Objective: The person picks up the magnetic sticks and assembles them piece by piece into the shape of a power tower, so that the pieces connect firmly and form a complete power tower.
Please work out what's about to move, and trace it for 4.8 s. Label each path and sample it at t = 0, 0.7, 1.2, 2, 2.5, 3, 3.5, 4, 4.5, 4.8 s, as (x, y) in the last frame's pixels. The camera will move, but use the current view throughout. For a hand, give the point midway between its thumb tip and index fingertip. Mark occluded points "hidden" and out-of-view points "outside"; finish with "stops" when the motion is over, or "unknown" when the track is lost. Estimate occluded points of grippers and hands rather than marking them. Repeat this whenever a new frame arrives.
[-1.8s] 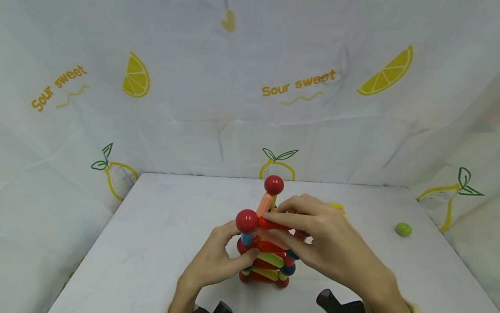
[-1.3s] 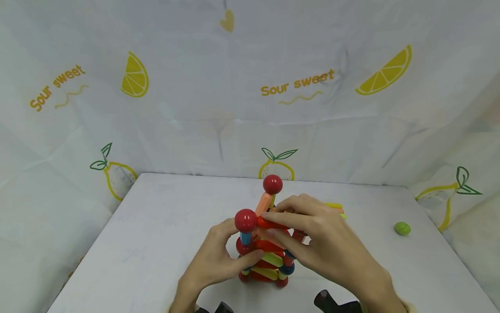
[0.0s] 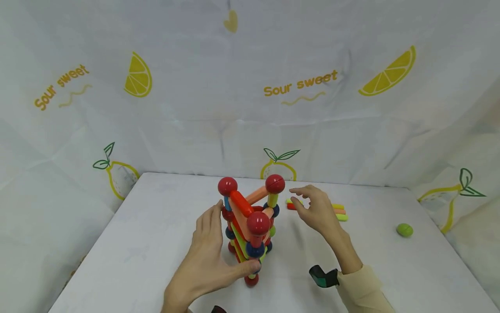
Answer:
magnetic stick-and-ball tower: (252, 233) (258, 234) (269, 234) (268, 234) (267, 234) (266, 236) (267, 236) (266, 237) (257, 232) (252, 230)
red magnetic stick: (241, 203) (243, 202) (255, 200) (256, 195) (259, 193) (260, 193) (260, 193) (260, 193) (253, 188) (250, 185)
red magnetic stick: (293, 206) (293, 209) (296, 199) (302, 178) (289, 182) (271, 208) (273, 211) (272, 214) (256, 210) (248, 205)
left hand: (246, 228) (254, 228) (263, 238) (256, 239) (254, 238) (255, 237) (256, 236) (259, 235) (246, 223) (244, 219)
right hand: (298, 197) (296, 214) (301, 217) (307, 181) (292, 188) (273, 216) (274, 219) (272, 223) (302, 183) (301, 192)

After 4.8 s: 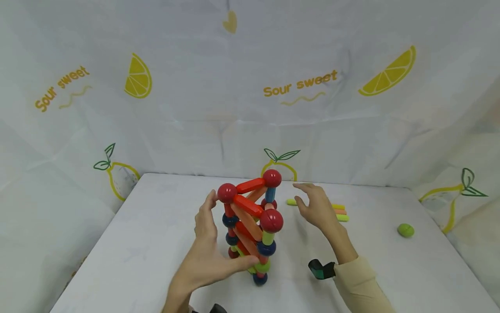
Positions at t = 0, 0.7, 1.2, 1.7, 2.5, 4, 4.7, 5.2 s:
magnetic stick-and-ball tower: (252, 230) (251, 226) (264, 232) (272, 234) (269, 236) (273, 233) stops
red magnetic stick: (250, 185) (251, 184) (267, 189) (279, 195) (282, 190) (289, 196) stops
red magnetic stick: (248, 206) (242, 203) (246, 203) (256, 201) (261, 195) stops
short lime-green magnetic stick: (293, 202) (294, 212) (302, 206) (300, 176) (276, 213) stops
long lime-green magnetic stick: (341, 217) (341, 217) (341, 217) hidden hidden (329, 216) (327, 211) (305, 160)
left hand: (244, 220) (256, 220) (257, 225) (267, 235) (267, 239) (268, 234) stops
right hand: (302, 192) (298, 213) (301, 205) (301, 179) (273, 218) (332, 218) (327, 213) (310, 159)

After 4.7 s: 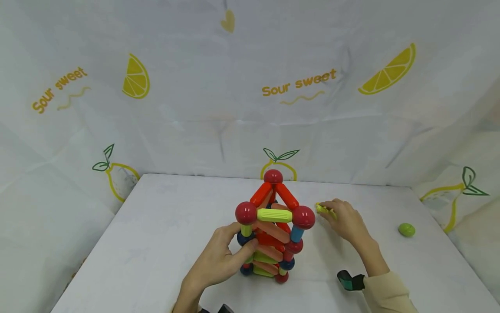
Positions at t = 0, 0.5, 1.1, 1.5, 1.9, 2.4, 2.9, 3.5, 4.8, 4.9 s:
long lime-green magnetic stick: (327, 211) (303, 160) (276, 161) stops
long peach magnetic stick: (328, 210) (328, 210) (328, 210) (328, 210) (328, 210) (328, 210) (326, 212) (326, 206) (294, 185) (293, 185)
right hand: (327, 213) (308, 159) (280, 161) (290, 156) (318, 174) (329, 206) (329, 217) (327, 204) (292, 177) (292, 177)

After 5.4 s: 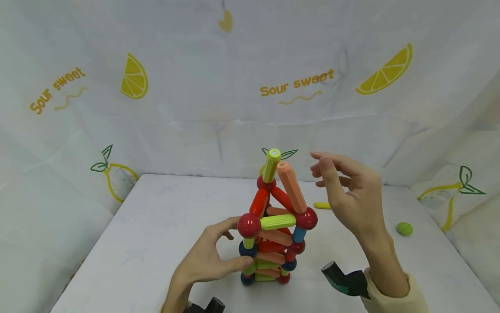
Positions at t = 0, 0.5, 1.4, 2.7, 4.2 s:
magnetic stick-and-ball tower: (273, 237) (273, 236) (275, 236) (277, 226) (275, 231)
red magnetic stick: (283, 199) (282, 199) (283, 199) (268, 186) (268, 191)
red magnetic stick: (259, 203) (258, 204) (258, 204) (275, 207) (275, 210)
short lime-green magnetic stick: (278, 222) (277, 223) (278, 223) (290, 191) (284, 191)
long lime-green magnetic stick: (271, 165) (270, 166) (269, 166) (260, 173) (262, 180)
long peach magnetic stick: (292, 187) (292, 188) (292, 188) (281, 164) (278, 162)
long yellow magnetic stick: (323, 205) (322, 206) (324, 216) (302, 179) (291, 181)
left hand: (261, 239) (266, 238) (265, 201) (285, 203) (281, 207)
right hand: (320, 161) (327, 204) (326, 219) (320, 177) (350, 162)

